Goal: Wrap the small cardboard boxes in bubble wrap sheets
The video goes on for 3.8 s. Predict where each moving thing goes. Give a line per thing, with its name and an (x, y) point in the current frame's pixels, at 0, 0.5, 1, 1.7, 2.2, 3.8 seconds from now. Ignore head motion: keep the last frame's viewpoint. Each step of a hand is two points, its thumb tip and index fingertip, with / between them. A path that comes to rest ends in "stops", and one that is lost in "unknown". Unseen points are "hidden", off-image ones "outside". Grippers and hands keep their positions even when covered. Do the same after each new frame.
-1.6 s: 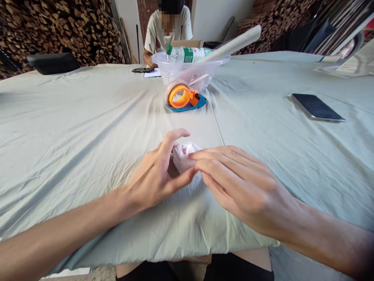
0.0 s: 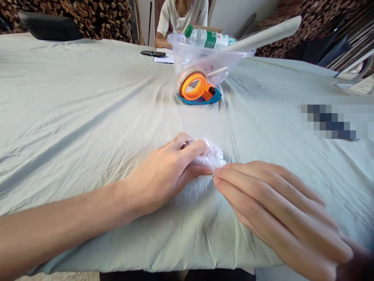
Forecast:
bubble wrap sheet: (209, 155) (207, 156) (204, 159) (205, 163) (206, 159) (202, 155)
piece of clear tape: (214, 172) hidden hidden hidden hidden (225, 152)
left hand: (207, 164)/(206, 158) (199, 163)/(203, 156) (202, 173)/(198, 158) (202, 170)/(203, 147) (205, 174)/(208, 140) (187, 163)/(221, 148)
right hand: (230, 193)/(213, 189) (216, 213)/(200, 184) unknown

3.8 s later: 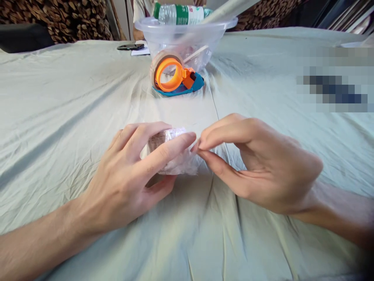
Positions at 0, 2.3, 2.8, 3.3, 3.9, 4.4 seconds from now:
bubble wrap sheet: (175, 153) (167, 149) (165, 149) (166, 154) (165, 140) (172, 126)
piece of clear tape: (195, 147) hidden (352, 242) hidden hidden hidden
left hand: (162, 164)/(194, 142) (173, 157)/(165, 128) (172, 156)/(168, 132) (138, 168)/(166, 138) (160, 145)/(159, 125) (130, 130)/(161, 118)
right hand: (204, 150)/(200, 154) (328, 230)/(303, 161) (303, 217)/(272, 140) (190, 154)/(167, 161) (179, 171)/(180, 164) (191, 121)/(184, 124)

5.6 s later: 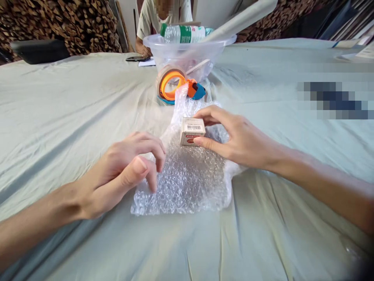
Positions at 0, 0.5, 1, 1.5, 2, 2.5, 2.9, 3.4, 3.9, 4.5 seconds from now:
small white cardboard box: (192, 132) (195, 142) (226, 118) (233, 115) (233, 115) (202, 116) (185, 137) stops
left hand: (147, 157)/(154, 195) (173, 173)/(167, 134) (171, 172)/(160, 134) (171, 176)/(159, 133) (160, 151)/(158, 128) (166, 162)/(163, 131) (164, 161)/(162, 128) (160, 157)/(162, 123) (162, 159)/(163, 130) (154, 144)/(159, 122)
right hand: (193, 139)/(192, 123) (201, 153)/(193, 133) (227, 117)/(219, 102) (211, 197)/(184, 127) (214, 119)/(215, 90) (199, 132)/(203, 105) (190, 142)/(181, 111) (213, 112)/(202, 87) (191, 141)/(179, 111) (208, 122)/(212, 102)

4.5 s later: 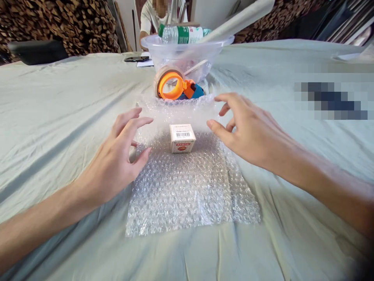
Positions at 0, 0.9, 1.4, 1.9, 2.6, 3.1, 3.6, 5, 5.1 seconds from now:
bubble wrap sheet: (187, 168) (189, 170) (181, 172) (176, 172) (175, 175) (178, 172) (183, 179) (193, 194) (193, 192)
left hand: (151, 146)/(156, 124) (147, 141)/(157, 128) (154, 133)/(158, 129) (157, 134)/(160, 129) (164, 141)/(182, 134) (175, 140)/(180, 129) (178, 140)/(164, 116) (154, 160)/(179, 149) (159, 164)/(180, 153)
right hand: (206, 124)/(209, 104) (195, 122)/(215, 134) (197, 115)/(196, 117) (194, 136)/(182, 145) (192, 142)/(182, 151) (190, 134)/(187, 137) (180, 136)/(183, 116) (198, 157)/(177, 146) (198, 156)/(176, 148)

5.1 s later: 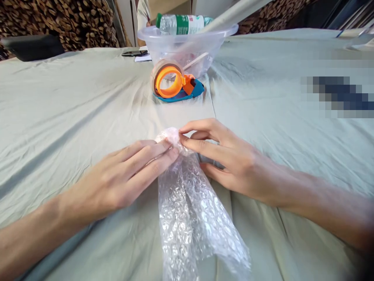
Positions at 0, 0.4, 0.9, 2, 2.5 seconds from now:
bubble wrap sheet: (190, 197) (186, 195) (177, 133) (181, 165) (176, 168)
left hand: (154, 166)/(176, 155) (172, 165)/(182, 165) (178, 147)/(168, 154) (173, 170)/(177, 122) (185, 168)/(172, 144)
right hand: (196, 158)/(172, 149) (183, 153)/(178, 155) (177, 161)/(183, 166) (182, 171)/(172, 140) (179, 174)/(172, 153)

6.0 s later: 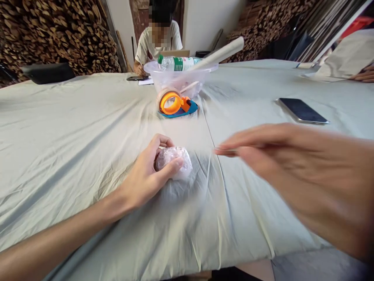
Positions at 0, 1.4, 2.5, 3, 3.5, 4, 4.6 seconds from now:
bubble wrap sheet: (174, 162) (168, 160) (178, 165) (178, 165) (178, 165) (180, 166) (181, 168)
piece of clear tape: hidden hidden (178, 144) (183, 140) (181, 145) (183, 139) (182, 137)
left hand: (186, 158)/(174, 151) (187, 157)/(173, 143) (188, 158)/(181, 138) (188, 161)/(180, 146) (190, 159)/(180, 148) (190, 160)/(179, 146) (191, 164)/(177, 144)

